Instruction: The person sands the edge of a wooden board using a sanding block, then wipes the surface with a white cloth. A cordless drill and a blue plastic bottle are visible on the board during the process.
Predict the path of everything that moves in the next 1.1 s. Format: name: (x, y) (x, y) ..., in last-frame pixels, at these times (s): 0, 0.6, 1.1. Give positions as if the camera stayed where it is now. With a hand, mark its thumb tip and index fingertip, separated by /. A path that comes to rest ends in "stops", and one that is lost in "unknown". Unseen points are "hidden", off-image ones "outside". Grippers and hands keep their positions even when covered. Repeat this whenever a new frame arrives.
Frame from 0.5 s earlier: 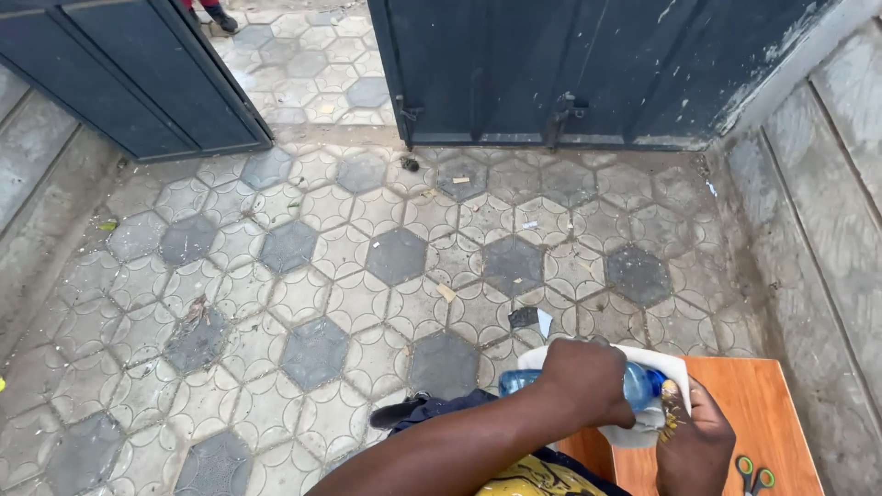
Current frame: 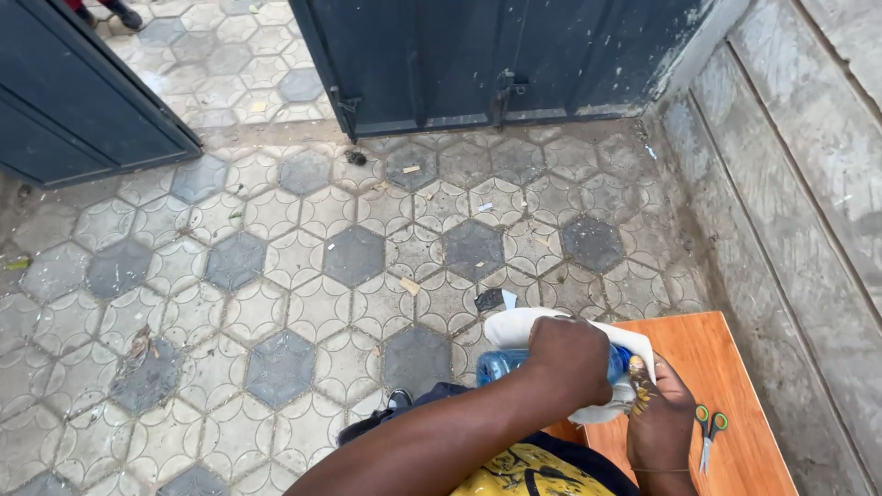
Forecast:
blue plastic bottle: (555, 365) (578, 364) (621, 337)
white cloth: (606, 372) (628, 354) (666, 371)
left hand: (601, 383)/(585, 364) (620, 398)/(594, 348) (642, 365)/(621, 315)
right hand: (632, 360)/(628, 344) (651, 354)/(649, 338) (721, 358)/(712, 348)

